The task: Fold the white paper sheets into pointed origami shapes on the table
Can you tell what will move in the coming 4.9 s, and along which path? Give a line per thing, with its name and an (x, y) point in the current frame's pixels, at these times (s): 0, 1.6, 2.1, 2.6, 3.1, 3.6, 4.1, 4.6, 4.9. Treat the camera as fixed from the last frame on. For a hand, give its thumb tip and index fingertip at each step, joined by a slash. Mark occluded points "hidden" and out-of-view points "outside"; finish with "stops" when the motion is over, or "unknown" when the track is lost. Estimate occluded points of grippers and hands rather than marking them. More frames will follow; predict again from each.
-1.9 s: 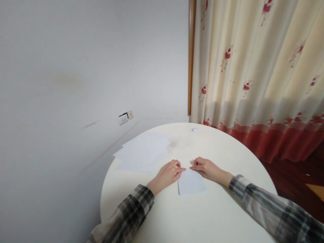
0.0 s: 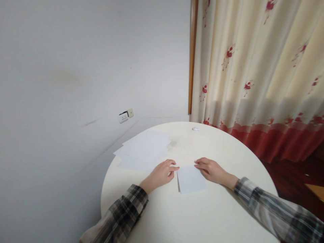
folded white paper sheet: (191, 180) (184, 177) (189, 177) (191, 166) stops
left hand: (172, 172)/(180, 170) (179, 165)/(180, 168) (192, 172)/(191, 159) (193, 175)/(196, 164) (191, 175)/(194, 167) (189, 174)/(194, 163) stops

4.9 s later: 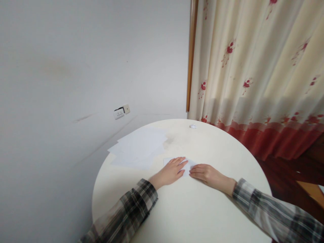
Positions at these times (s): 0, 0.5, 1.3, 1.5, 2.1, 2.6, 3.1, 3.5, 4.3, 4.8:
right hand: (195, 177)/(188, 177) (197, 177)/(189, 178) (197, 176)/(189, 178) (197, 177)/(189, 178) (198, 177)/(188, 178) (196, 161)/(188, 162) (196, 168)/(187, 165) (204, 173)/(194, 170) (215, 179)/(205, 176) (217, 180)/(206, 174)

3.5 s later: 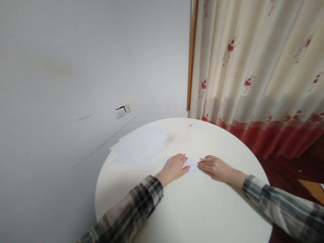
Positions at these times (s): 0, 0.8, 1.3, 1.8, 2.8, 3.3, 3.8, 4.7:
folded white paper sheet: (186, 165) (185, 164) (186, 164) (187, 164) (183, 161) (180, 170) (190, 152) (188, 161)
left hand: (189, 167)/(188, 159) (188, 166)/(194, 158) (184, 164)/(188, 156) (187, 163)/(184, 154) (179, 156)/(180, 148) (178, 153)/(177, 154) (174, 143)/(179, 148) (176, 160)/(180, 157)
right hand: (207, 171)/(197, 168) (217, 177)/(207, 174) (219, 178)/(208, 172) (218, 179)/(209, 172) (191, 159)/(195, 163) (191, 166)/(189, 155) (194, 153)/(191, 150) (197, 159)/(197, 157)

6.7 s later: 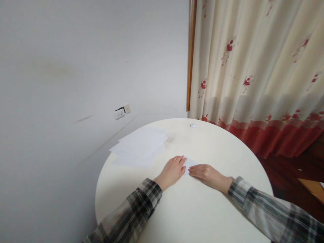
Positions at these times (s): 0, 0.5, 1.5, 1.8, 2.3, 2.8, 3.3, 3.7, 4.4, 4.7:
folded white paper sheet: (187, 167) (187, 167) (186, 167) (186, 167) (186, 167) (185, 167) (184, 155) (186, 159) (187, 162) (187, 164)
left hand: (185, 167)/(188, 160) (185, 167)/(187, 161) (183, 166)/(186, 161) (182, 165)/(187, 161) (182, 165)/(187, 159) (184, 161)/(184, 151) (184, 146)/(181, 140) (186, 148)/(189, 146) (186, 151)/(188, 152) (187, 151)/(189, 153)
right hand: (196, 176)/(187, 177) (196, 176)/(187, 177) (194, 176)/(187, 178) (194, 176)/(187, 178) (194, 177)/(188, 178) (193, 177)/(187, 177) (193, 160)/(191, 150) (191, 154)/(187, 153) (192, 156)/(189, 157) (191, 156)/(189, 160)

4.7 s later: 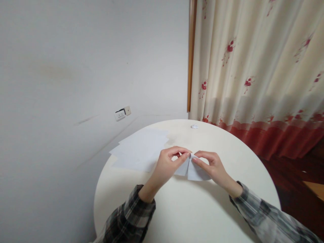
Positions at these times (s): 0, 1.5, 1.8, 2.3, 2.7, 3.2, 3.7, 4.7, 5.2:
folded white paper sheet: (189, 168) (189, 168) (190, 168) (190, 168) (190, 168) (190, 169) (184, 171) (185, 175) (188, 178)
left hand: (189, 154)/(191, 156) (189, 154)/(191, 154) (190, 153)/(191, 153) (191, 153)/(192, 152) (190, 153)/(192, 153) (190, 153)/(191, 153) (185, 150)/(184, 153) (184, 159)/(185, 157) (186, 172)/(191, 165)
right hand: (194, 159)/(191, 163) (194, 158)/(191, 162) (194, 158)/(191, 161) (194, 158)/(190, 161) (194, 158)/(190, 161) (193, 158)/(190, 161) (186, 171)/(187, 166) (189, 177)/(188, 169) (192, 186)/(187, 174)

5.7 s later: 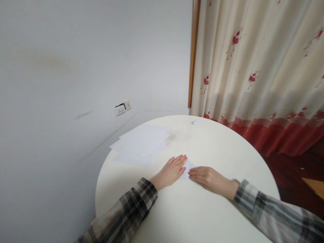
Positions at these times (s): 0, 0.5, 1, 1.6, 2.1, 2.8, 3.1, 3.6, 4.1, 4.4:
right hand: (195, 180)/(188, 179) (197, 180)/(187, 180) (196, 181)/(187, 181) (197, 181)/(187, 181) (197, 181)/(186, 182) (194, 167)/(187, 168) (197, 171)/(191, 172) (206, 177)/(197, 175) (215, 181)/(203, 180) (217, 179)/(208, 180)

